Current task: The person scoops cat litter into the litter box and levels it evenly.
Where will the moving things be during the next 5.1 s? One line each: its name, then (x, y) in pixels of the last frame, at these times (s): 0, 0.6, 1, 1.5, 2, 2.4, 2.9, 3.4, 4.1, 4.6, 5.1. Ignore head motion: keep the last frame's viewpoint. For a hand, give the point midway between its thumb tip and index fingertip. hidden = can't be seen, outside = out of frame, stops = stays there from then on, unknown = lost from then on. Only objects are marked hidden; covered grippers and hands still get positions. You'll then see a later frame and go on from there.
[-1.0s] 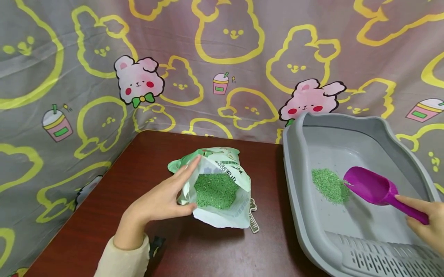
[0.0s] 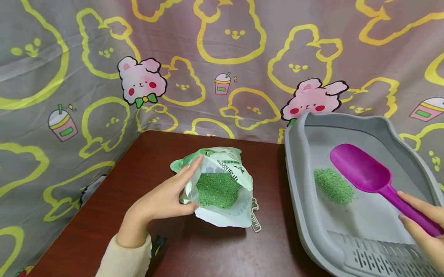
purple plastic scoop: (360, 182) (341, 175) (311, 178) (284, 185) (269, 194) (260, 202) (250, 210) (247, 211) (244, 208) (243, 206) (239, 203)

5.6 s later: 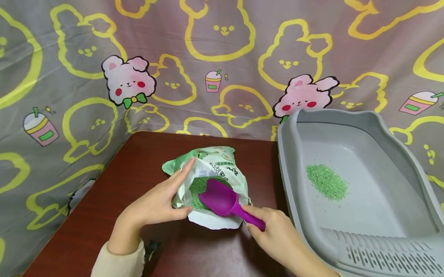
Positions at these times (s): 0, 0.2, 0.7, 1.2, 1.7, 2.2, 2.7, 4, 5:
purple plastic scoop: (226, 201) (224, 199) (220, 197) (221, 198) (224, 201) (225, 202) (227, 203) (232, 206) (250, 192)
right hand: (243, 217) (241, 215) (233, 212) (234, 213) (243, 221) (246, 221) (251, 224) (261, 229) (283, 217)

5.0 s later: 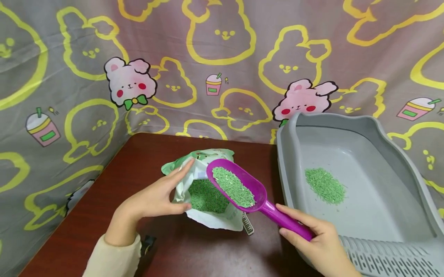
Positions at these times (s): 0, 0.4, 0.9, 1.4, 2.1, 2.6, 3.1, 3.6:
purple plastic scoop: (249, 194) (261, 187) (277, 179) (303, 171) (335, 167) (346, 171) (352, 181) (369, 189)
right hand: (281, 219) (292, 216) (309, 209) (332, 201) (363, 197) (369, 196) (375, 197) (396, 206)

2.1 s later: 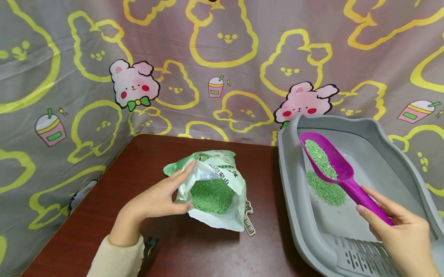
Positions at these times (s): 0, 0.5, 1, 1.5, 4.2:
purple plastic scoop: (336, 168) (347, 172) (353, 182) (370, 190) hidden
right hand: (364, 198) (370, 197) (376, 198) (397, 207) unknown

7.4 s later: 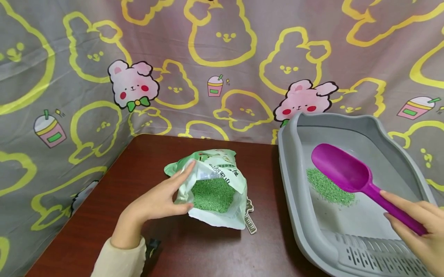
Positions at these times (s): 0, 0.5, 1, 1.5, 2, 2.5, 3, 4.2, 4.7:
purple plastic scoop: (355, 177) (346, 173) (335, 173) (313, 176) (290, 185) (271, 192) (253, 210) (248, 209) (246, 206)
right hand: (386, 203) (376, 200) (369, 205) (347, 210) (326, 217) (306, 220) (287, 229) (277, 225) (271, 222)

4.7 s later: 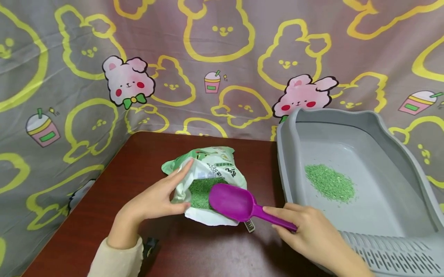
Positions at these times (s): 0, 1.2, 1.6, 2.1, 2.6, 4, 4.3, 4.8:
purple plastic scoop: (244, 205) (229, 203) (224, 201) (219, 198) (222, 199) (227, 206) stops
right hand: (269, 221) (245, 216) (241, 216) (233, 213) (238, 216) (250, 227) (252, 228) (254, 231)

